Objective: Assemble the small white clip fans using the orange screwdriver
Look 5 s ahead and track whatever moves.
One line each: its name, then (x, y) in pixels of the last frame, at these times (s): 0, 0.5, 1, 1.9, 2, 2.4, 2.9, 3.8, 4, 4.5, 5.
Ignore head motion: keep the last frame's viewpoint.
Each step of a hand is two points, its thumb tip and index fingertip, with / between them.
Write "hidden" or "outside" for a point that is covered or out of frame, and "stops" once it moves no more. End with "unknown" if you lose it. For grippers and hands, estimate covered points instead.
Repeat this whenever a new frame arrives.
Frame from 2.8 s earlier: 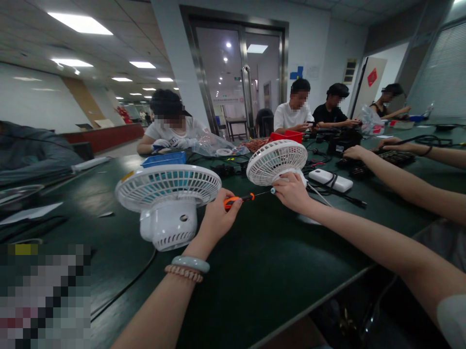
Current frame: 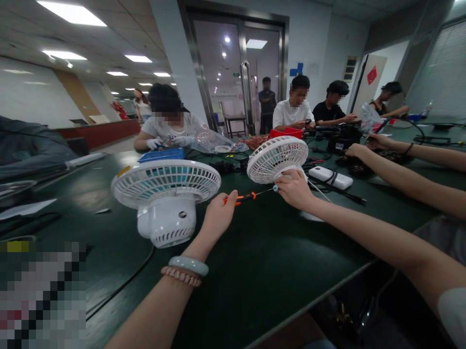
left hand: (237, 193)/(232, 208) (241, 196)/(236, 203) (243, 198)/(238, 198) (237, 194)/(233, 207) (237, 195)/(233, 207) (237, 201)/(236, 200) (234, 206)/(232, 191) (238, 201)/(234, 191) (237, 199)/(234, 192) (238, 201)/(237, 195) (237, 205)/(235, 193)

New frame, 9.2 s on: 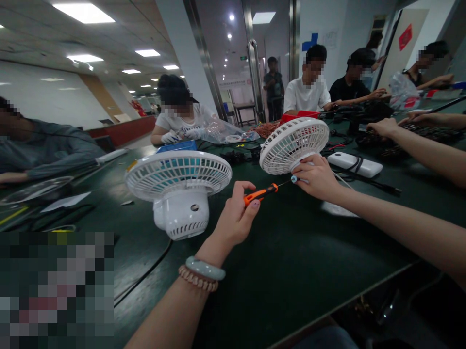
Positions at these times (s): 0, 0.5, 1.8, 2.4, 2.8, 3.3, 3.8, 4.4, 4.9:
left hand: (256, 202)/(255, 191) (245, 194)/(243, 189) (246, 194)/(244, 184) (248, 190)/(247, 181) (249, 191)/(251, 186) (249, 189)/(249, 183) (249, 189)/(246, 188) (255, 193)/(251, 186) (255, 194)/(250, 188)

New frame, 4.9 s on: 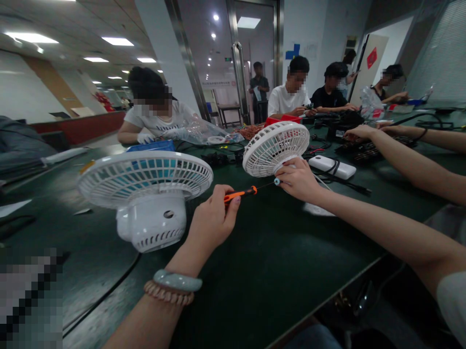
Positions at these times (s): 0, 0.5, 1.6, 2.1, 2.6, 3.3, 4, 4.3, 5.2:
orange and black screwdriver: (243, 193) (242, 193) (244, 195) (243, 196) (244, 197) (246, 202) (246, 201) (245, 200) (249, 206)
left hand: (237, 200)/(232, 193) (236, 199)/(233, 193) (234, 197)/(230, 201) (237, 199)/(231, 200) (234, 197)/(227, 204) (240, 201)/(237, 205) (236, 209)/(234, 200) (236, 208)/(233, 199) (241, 216)/(238, 210)

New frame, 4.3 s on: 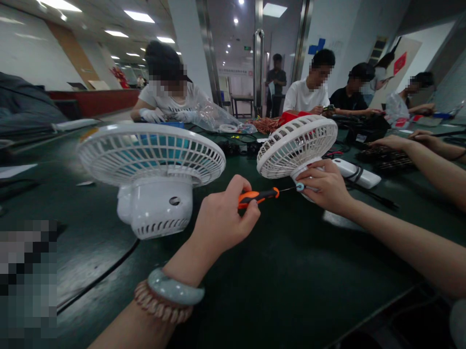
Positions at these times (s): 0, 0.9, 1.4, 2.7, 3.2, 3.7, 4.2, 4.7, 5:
orange and black screwdriver: (264, 195) (269, 202) (271, 204) (265, 192) (264, 192) (264, 193) (265, 192) (272, 192) (266, 189)
left hand: (253, 203)/(249, 192) (260, 213)/(256, 206) (261, 214)/(256, 208) (249, 206)/(246, 183) (245, 202)/(248, 186) (247, 195)/(250, 192) (243, 201)/(248, 188) (253, 199)/(253, 187) (247, 192)/(246, 186)

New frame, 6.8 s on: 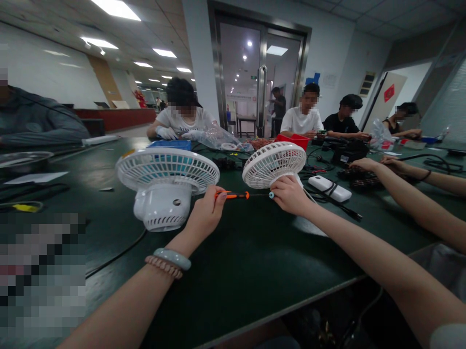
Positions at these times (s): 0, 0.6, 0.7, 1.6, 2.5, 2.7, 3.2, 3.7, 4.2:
left hand: (224, 196)/(224, 193) (224, 196)/(226, 196) (225, 196)/(226, 196) (225, 203)/(229, 191) (226, 199)/(230, 193) (226, 198)/(229, 194) (228, 200)/(229, 198) (227, 208)/(229, 199) (228, 206)/(228, 199)

